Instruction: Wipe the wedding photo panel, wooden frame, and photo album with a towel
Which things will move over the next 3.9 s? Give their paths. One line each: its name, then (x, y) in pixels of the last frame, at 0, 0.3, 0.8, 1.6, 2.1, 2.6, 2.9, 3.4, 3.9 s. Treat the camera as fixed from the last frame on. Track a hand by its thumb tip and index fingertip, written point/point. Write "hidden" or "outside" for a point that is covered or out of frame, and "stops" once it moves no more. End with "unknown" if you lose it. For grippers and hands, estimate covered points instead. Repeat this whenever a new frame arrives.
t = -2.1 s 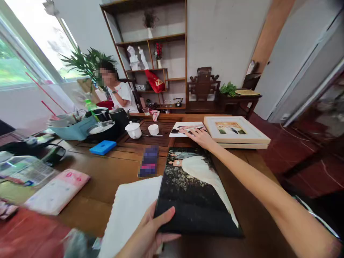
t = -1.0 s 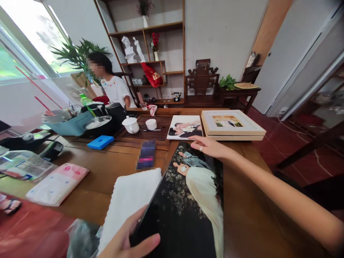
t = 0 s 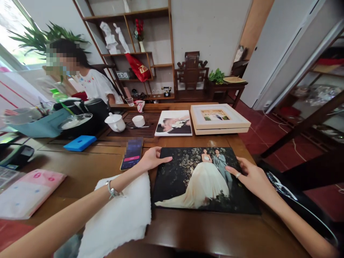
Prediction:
dark wedding photo panel: (201, 177) (199, 175) (198, 174) (196, 173) (199, 174) (199, 173) (199, 174) (196, 172) (196, 170)
white towel: (119, 214) (119, 214) (119, 214) (119, 207) (166, 176) (166, 160) (172, 206) (168, 150) (178, 178)
left hand: (174, 159)/(167, 154) (170, 158)/(161, 150) (170, 158)/(161, 153) (119, 233)/(135, 200) (163, 193)/(175, 165) (169, 178)/(179, 155) (169, 224)/(189, 191) (173, 163)/(178, 145) (177, 202)/(192, 171)
right hand: (227, 166)/(231, 160) (223, 165)/(227, 158) (224, 165)/(227, 153) (222, 165)/(221, 152) (220, 168)/(217, 160) (222, 165)/(219, 156) (222, 165)/(219, 157) (219, 163)/(216, 155) (220, 163)/(216, 156)

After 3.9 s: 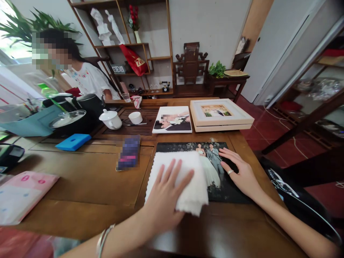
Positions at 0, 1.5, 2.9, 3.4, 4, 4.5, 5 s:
white towel: (177, 179) (205, 196) (201, 147) (209, 215) (174, 160) (169, 156) (179, 178)
left hand: (177, 204)/(192, 171) (226, 232)/(223, 184) (202, 161)/(216, 146) (220, 236)/(230, 203) (180, 178)/(189, 155) (176, 174)/(184, 152) (179, 203)/(195, 171)

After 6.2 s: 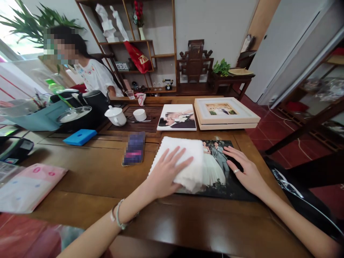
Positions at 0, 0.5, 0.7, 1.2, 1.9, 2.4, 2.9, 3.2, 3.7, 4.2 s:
white towel: (178, 163) (192, 170) (201, 181) (170, 154) (181, 151) (203, 170) (200, 149) (205, 163) (209, 180) (198, 174)
left hand: (178, 180)/(194, 159) (185, 188)/(206, 177) (191, 197)/(213, 191) (171, 168)/(180, 151) (175, 165)/(191, 150) (183, 182)/(213, 184) (177, 161)/(201, 153) (176, 172)/(204, 168) (189, 198)/(207, 184) (189, 198)/(213, 182)

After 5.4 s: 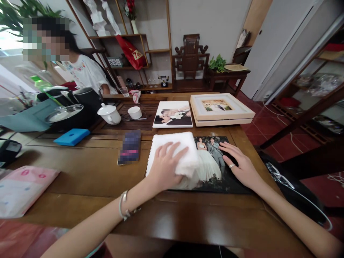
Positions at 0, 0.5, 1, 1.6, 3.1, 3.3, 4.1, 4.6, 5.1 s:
white towel: (173, 155) (181, 167) (171, 155) (195, 153) (212, 195) (203, 177) (194, 162) (205, 178) (179, 150)
left hand: (180, 172)/(187, 150) (185, 191)/(198, 162) (179, 171)/(185, 148) (199, 172)/(211, 150) (233, 235)/(230, 190) (220, 202)/(215, 170) (213, 181)/(206, 155) (224, 210)/(228, 173) (189, 161)/(196, 143)

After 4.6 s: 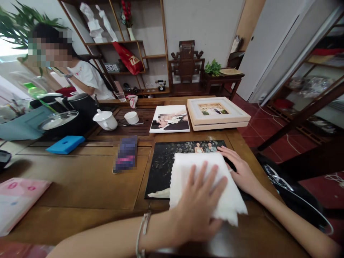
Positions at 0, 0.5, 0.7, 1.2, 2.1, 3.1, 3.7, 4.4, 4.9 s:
white towel: (204, 185) (176, 156) (167, 151) (163, 167) (164, 155) (174, 187) (173, 149) (166, 160) (171, 173)
left hand: (225, 219)/(227, 179) (188, 167)/(194, 148) (176, 163)/(183, 146) (168, 185)/(181, 163) (170, 169)/(178, 151) (177, 210)/(193, 177) (186, 162)/(188, 143) (174, 175)/(183, 154) (175, 196)/(189, 169)

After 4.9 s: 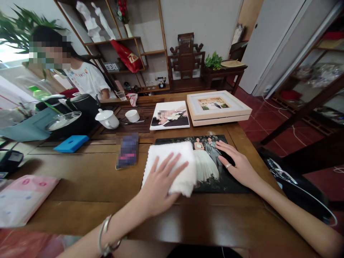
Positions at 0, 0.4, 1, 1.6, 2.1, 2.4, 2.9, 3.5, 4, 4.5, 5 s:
white towel: (170, 168) (169, 151) (186, 153) (207, 180) (215, 202) (200, 154) (203, 143) (199, 162) (201, 177) (171, 145) (170, 188)
left hand: (175, 190)/(188, 164) (179, 167)/(185, 147) (196, 166)/(201, 146) (228, 207)/(222, 170) (236, 210)/(228, 180) (214, 174)/(214, 148) (212, 157)/(218, 141) (214, 184)/(215, 157) (220, 202)/(218, 169) (180, 157)/(185, 141) (169, 215)/(188, 182)
right hand: (219, 156)/(213, 147) (218, 156)/(212, 147) (218, 156)/(213, 146) (220, 159)/(213, 147) (219, 158)/(213, 146) (222, 158)/(215, 146) (225, 155)/(221, 146) (222, 156)/(214, 145) stops

